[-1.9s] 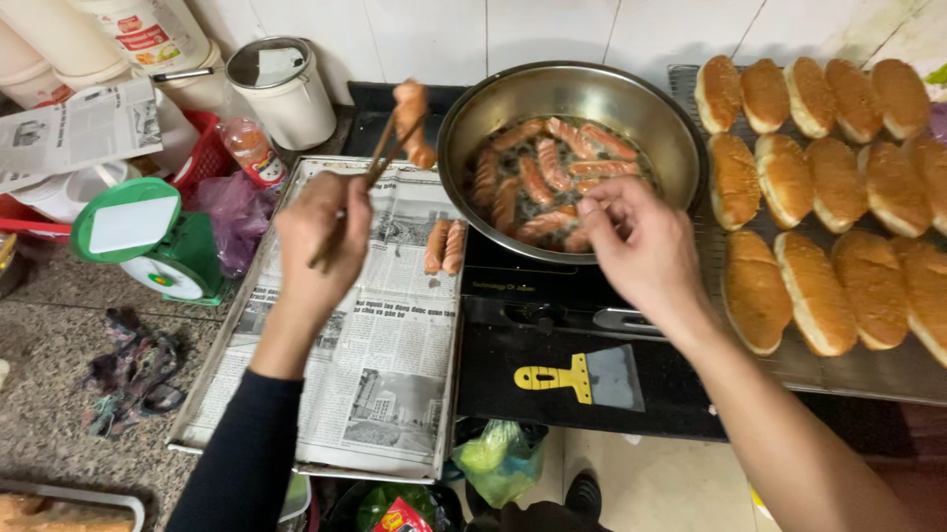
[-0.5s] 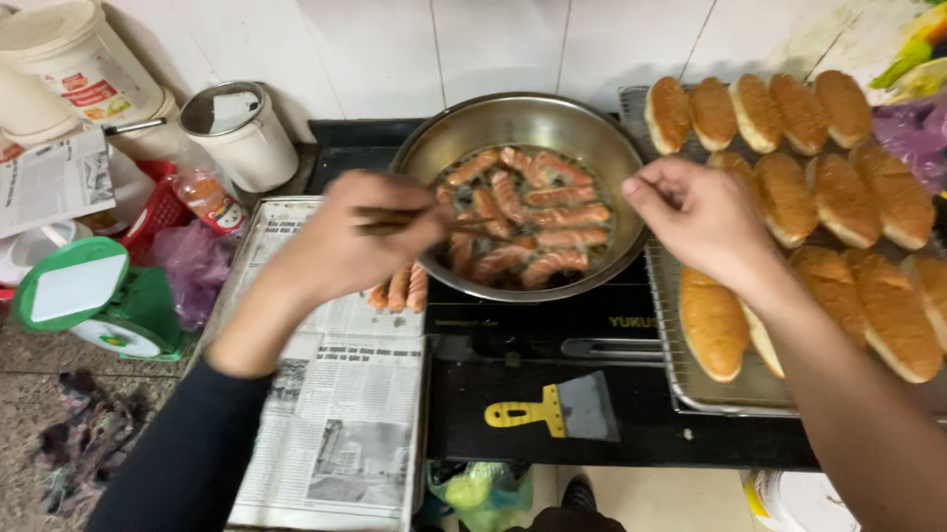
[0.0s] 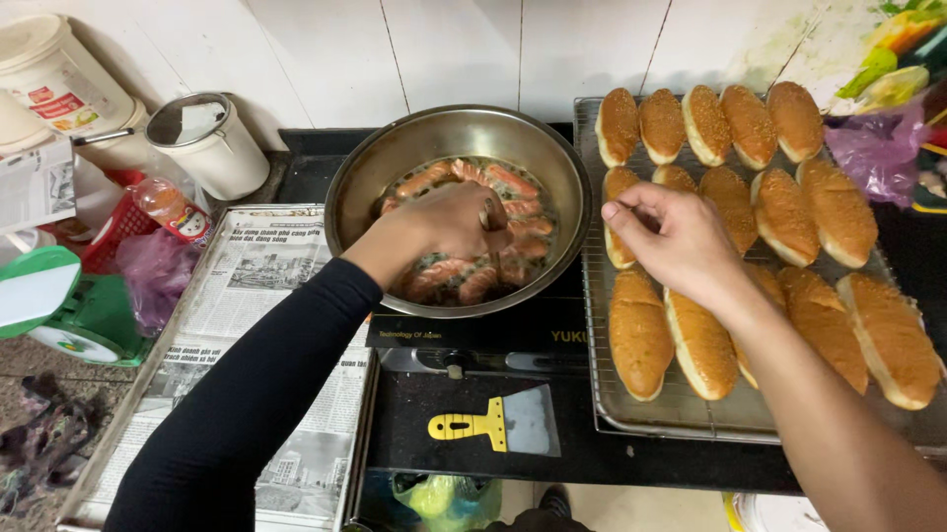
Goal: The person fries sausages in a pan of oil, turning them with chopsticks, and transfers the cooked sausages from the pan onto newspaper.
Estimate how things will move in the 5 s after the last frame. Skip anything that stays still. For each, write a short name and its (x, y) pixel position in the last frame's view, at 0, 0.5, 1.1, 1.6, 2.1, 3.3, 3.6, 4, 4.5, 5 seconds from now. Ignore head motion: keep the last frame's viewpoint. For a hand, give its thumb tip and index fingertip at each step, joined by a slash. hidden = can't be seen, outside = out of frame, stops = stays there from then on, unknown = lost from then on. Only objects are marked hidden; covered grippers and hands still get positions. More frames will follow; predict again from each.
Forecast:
wooden chopsticks: (488, 225) (433, 229) (425, 209) (415, 219) (397, 225) (403, 165) (412, 159) (432, 167) (442, 189) (402, 185)
curved scored sausage: hidden hidden hidden hidden hidden (476, 183) (473, 177) (473, 177) (477, 175) (452, 122)
left hand: (509, 248)/(490, 233) (455, 234)/(450, 241) (438, 214)/(437, 223) (429, 215)/(418, 224) (402, 220)/(392, 235) (401, 144)/(410, 166) (406, 136)/(412, 159) (436, 158)/(434, 173) (454, 187)/(436, 196) (400, 189)/(390, 196)
right hand: (608, 212)/(616, 214) (593, 205)/(602, 209) (585, 216)/(591, 225) (575, 214)/(582, 223) (546, 200)/(552, 210) (595, 219)/(602, 230) (598, 218)/(604, 229) (601, 223)/(605, 234) (595, 220)/(602, 233) (576, 210)/(583, 219)

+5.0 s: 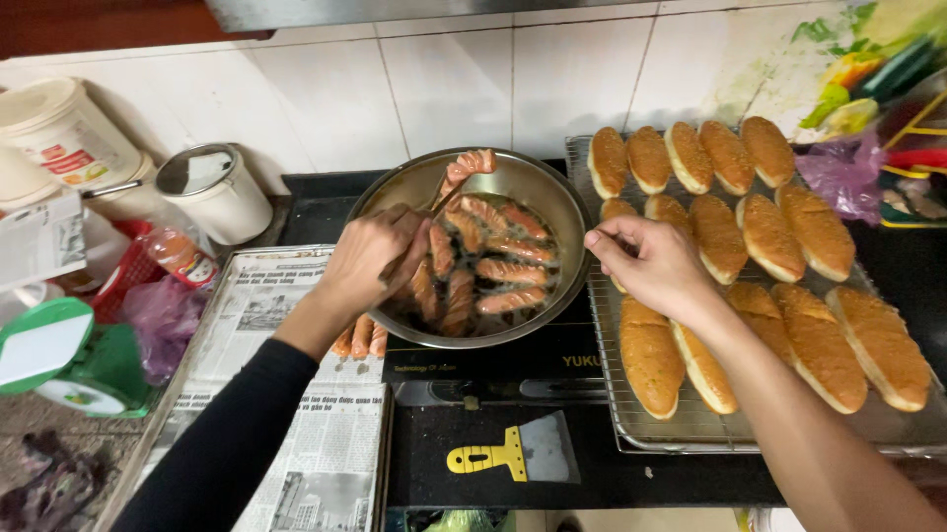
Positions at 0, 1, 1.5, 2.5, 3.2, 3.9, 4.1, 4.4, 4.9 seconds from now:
wooden chopsticks: (425, 225) (338, 305) (347, 296) (361, 290) (285, 282) (291, 321) (277, 319) (212, 282) (380, 219)
curved scored sausage: (468, 166) (373, 225) (374, 236) (386, 230) (304, 211) (321, 330) stops
left hand: (424, 228)/(413, 235) (342, 309)/(342, 299) (350, 307)/(346, 300) (363, 303)/(356, 299) (282, 296)/(274, 312) (286, 305)/(292, 324) (271, 305)/(279, 316) (220, 271)/(230, 288) (397, 203)/(387, 230)
right hand: (589, 240)/(594, 248) (512, 248)/(520, 254) (523, 241)/(531, 248) (526, 247)/(534, 255) (517, 246)/(526, 254) (494, 258)/(503, 262) (494, 253)/(501, 256) (505, 240)/(513, 246) (560, 238)/(568, 247)

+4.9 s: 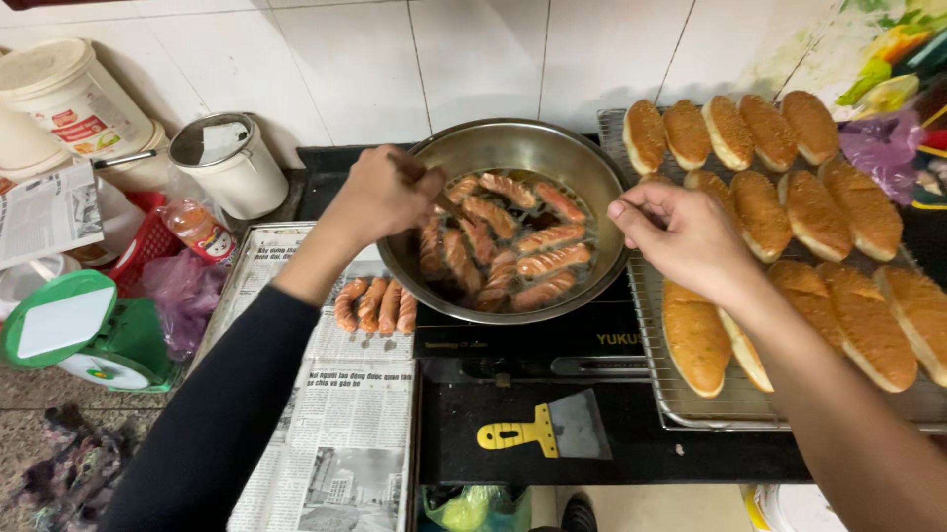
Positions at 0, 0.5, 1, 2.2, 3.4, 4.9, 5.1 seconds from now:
wooden chopsticks: (423, 189) (467, 178) (476, 177) (381, 270) (379, 269) (374, 263) (374, 261)
scored sausage: (490, 216) (490, 216) (494, 215) (421, 206) (424, 216) (405, 209) (409, 204)
left hand: (443, 173)/(429, 201) (474, 133)/(459, 168) (475, 165)/(476, 170) (373, 268)/(379, 272) (376, 258)/(370, 285) (373, 259)/(369, 282) (370, 259)/(369, 275)
right hand: (614, 211)/(620, 220) (660, 215)/(659, 227) (679, 212)/(677, 219) (555, 214)/(560, 218) (543, 220)/(545, 219) stops

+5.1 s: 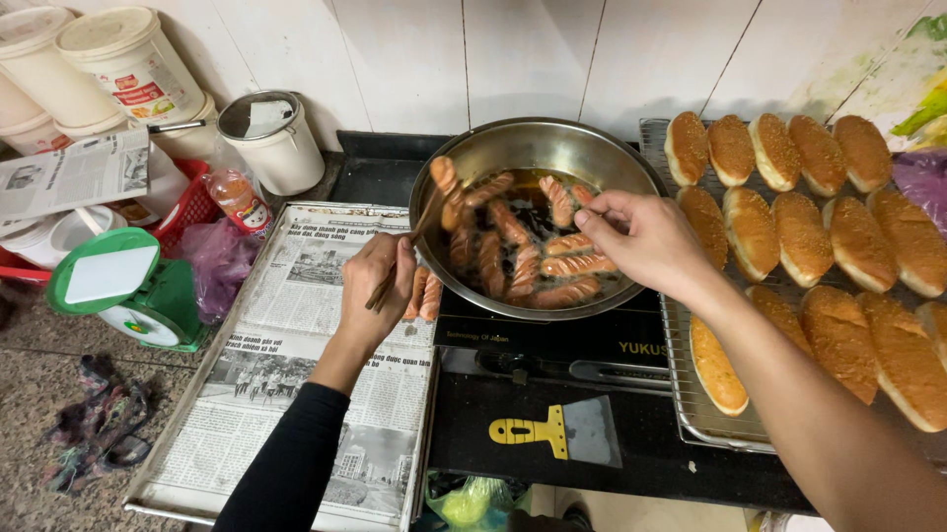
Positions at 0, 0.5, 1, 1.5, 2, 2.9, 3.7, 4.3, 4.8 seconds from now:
wooden chopsticks: (408, 242) (400, 240) (268, 269) (310, 264) (305, 286) (409, 166) (512, 158) (528, 166) (494, 173)
scored sausage: (447, 191) (437, 182) (319, 272) (346, 280) (346, 286) (349, 287) (349, 287) hidden hidden
scored sausage: (507, 223) (507, 223) (507, 223) (507, 223) (507, 223) (507, 223) (507, 223) (541, 207) (515, 134)
left hand: (405, 240)/(402, 255) (397, 233)/(399, 244) (259, 250)/(270, 266) (302, 246)/(311, 262) (301, 271)/(309, 285) (425, 133)/(409, 174) (529, 136)/(508, 165) (532, 157)/(525, 168) (500, 180)/(486, 176)
right hand: (580, 221)/(585, 221) (572, 221)/(578, 222) (518, 222)/(525, 223) (523, 238)/(531, 240) (503, 240)/(512, 241) (664, 200)/(677, 221) (723, 190)/(723, 200) (713, 180)/(713, 190) (656, 174)/(657, 184)

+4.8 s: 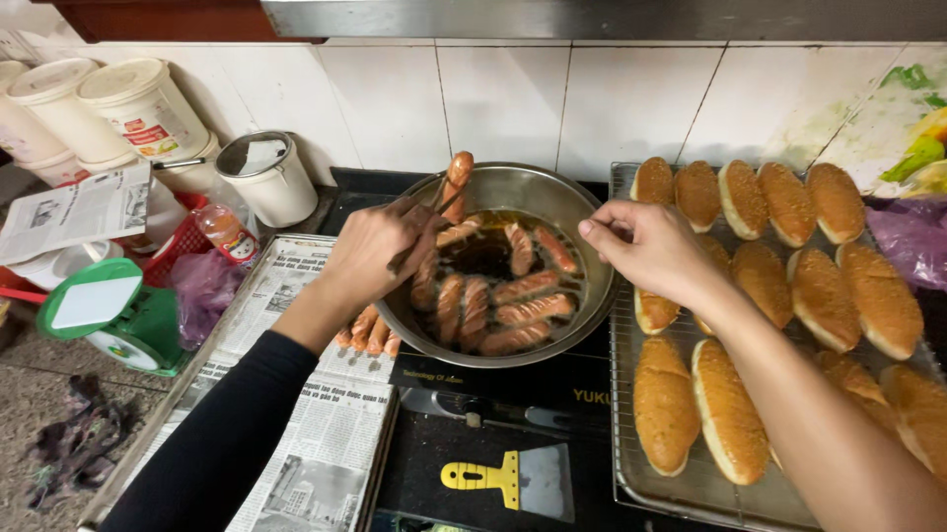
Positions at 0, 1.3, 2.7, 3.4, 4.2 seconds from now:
wooden chopsticks: (426, 225) (365, 281) (383, 285) (375, 268) (352, 261)
scored sausage: (456, 185) (402, 235) (418, 232) (396, 239) (377, 211)
left hand: (430, 231)/(420, 226) (366, 285)/(360, 283) (383, 294)/(374, 293) (378, 291)/(372, 287) (351, 285)/(342, 286)
right hand: (584, 229)/(591, 238) (518, 251)/(527, 258) (520, 246)/(534, 256) (519, 248)/(535, 263) (498, 246)/(509, 251)

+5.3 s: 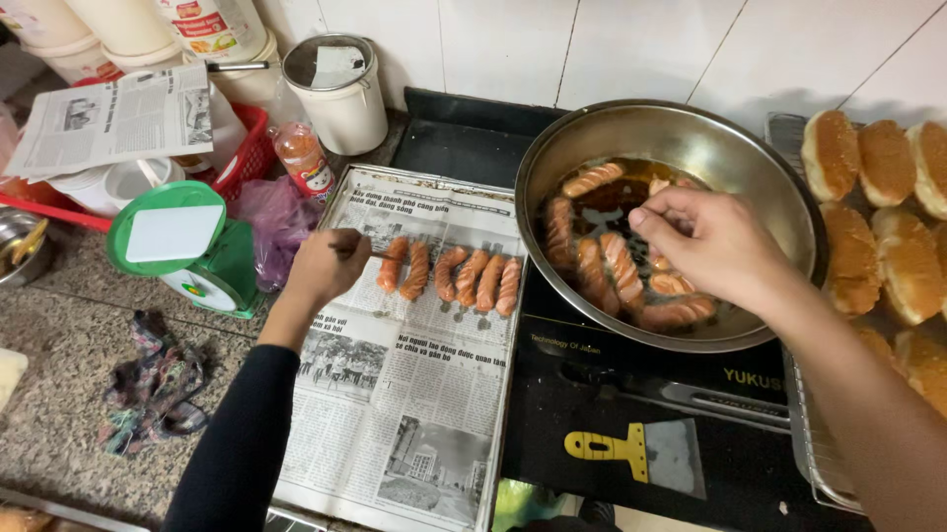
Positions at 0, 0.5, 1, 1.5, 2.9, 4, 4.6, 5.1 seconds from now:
wooden chopsticks: (364, 251) (365, 254) (429, 166) (691, 170) (604, 174) (542, 246) (539, 247) (531, 245)
scored sausage: (392, 263) (404, 265) (416, 270) stops
scored sausage: (658, 192) (658, 192) (658, 192) (658, 192) (675, 137) (590, 181) (582, 185) (576, 188)
left hand: (371, 245)/(366, 249) (364, 238)/(365, 247) (455, 148)/(439, 160) (730, 141)/(675, 158) (605, 164)/(598, 170) (532, 248)/(529, 255) (528, 247)/(526, 259) (526, 240)/(523, 249)
right hand: (634, 223)/(640, 227) (631, 227)/(637, 230) (738, 205)/(740, 222) (862, 226)/(853, 238) (819, 219)/(815, 234) (699, 224)/(697, 232) (707, 220)/(706, 224) (712, 216)/(709, 225)

